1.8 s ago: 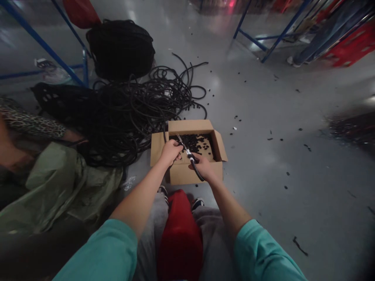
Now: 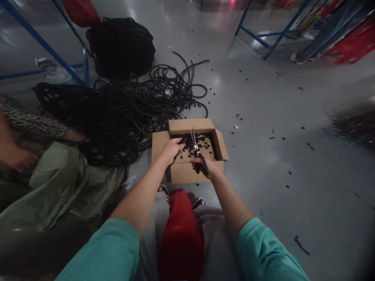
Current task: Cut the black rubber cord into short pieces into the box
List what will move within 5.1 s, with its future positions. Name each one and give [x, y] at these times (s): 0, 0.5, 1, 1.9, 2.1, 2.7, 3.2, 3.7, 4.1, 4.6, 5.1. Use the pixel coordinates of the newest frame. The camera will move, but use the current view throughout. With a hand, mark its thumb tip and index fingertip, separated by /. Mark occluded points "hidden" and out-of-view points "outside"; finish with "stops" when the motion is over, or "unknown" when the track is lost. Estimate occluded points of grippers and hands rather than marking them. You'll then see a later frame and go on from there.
left hand: [185, 146]/[189, 141] [186, 142]/[186, 134] [181, 139]/[183, 135] [185, 141]/[183, 136] [183, 141]/[181, 138] [180, 141]/[182, 138] [182, 142]/[183, 140] [184, 145]/[185, 143] [186, 145]/[189, 144] [184, 145]/[186, 144] [183, 146]/[184, 146]

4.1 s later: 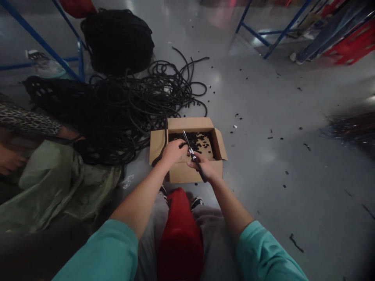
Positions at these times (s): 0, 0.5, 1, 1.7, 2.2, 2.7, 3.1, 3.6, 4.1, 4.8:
left hand: [186, 146]/[188, 145] [184, 145]/[186, 145] [183, 146]/[184, 147] [185, 143]/[181, 149] [187, 144]/[182, 150] [184, 143]/[182, 146] [182, 145]/[182, 140] [183, 145]/[181, 142] [186, 146]/[184, 145] [185, 146]/[184, 144]
right hand: [187, 163]/[187, 155] [187, 164]/[185, 155] [187, 166]/[186, 155] [189, 167]/[185, 157] [190, 168]/[185, 157] [194, 164]/[190, 154] [194, 164]/[191, 152] [192, 168]/[188, 156] stops

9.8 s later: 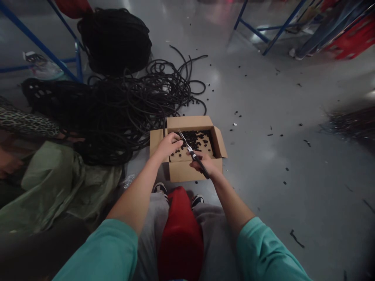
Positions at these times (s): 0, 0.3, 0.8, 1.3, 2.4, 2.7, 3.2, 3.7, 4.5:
left hand: [182, 142]/[181, 142] [182, 143]/[183, 143] [184, 143]/[181, 146] [185, 147]/[184, 143] [185, 146]/[184, 149] [187, 144]/[184, 150] [188, 143]/[183, 149] [187, 145]/[184, 150] [183, 139]/[184, 138]

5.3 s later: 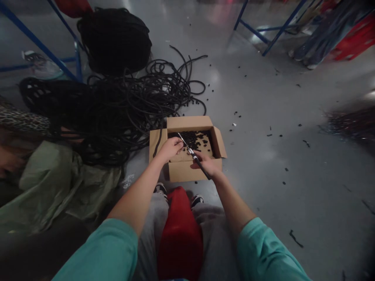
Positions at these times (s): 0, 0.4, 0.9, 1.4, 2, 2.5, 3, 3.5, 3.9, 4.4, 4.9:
black rubber cord: [159, 141] [158, 140] [157, 140] [159, 141] [162, 141] [164, 142] stops
left hand: [183, 144]/[183, 146] [182, 144]/[181, 142] [184, 149]/[185, 148] [182, 144]/[184, 144] [187, 145]/[184, 150] [188, 142]/[185, 149] [185, 141]/[185, 148] [185, 141]/[184, 148] [183, 138]/[182, 146] [182, 137]/[181, 145] [183, 142]/[183, 139]

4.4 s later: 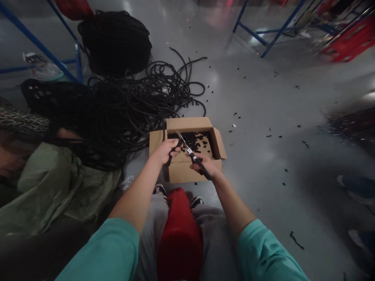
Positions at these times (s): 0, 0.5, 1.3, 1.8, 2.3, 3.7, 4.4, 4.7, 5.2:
left hand: [182, 138]/[181, 146] [183, 143]/[183, 140] [183, 143]/[181, 141] [185, 145]/[183, 143] [185, 146]/[184, 144] [183, 148]/[183, 147] [180, 143]/[181, 147] [181, 143]/[179, 149] [184, 143]/[181, 148]

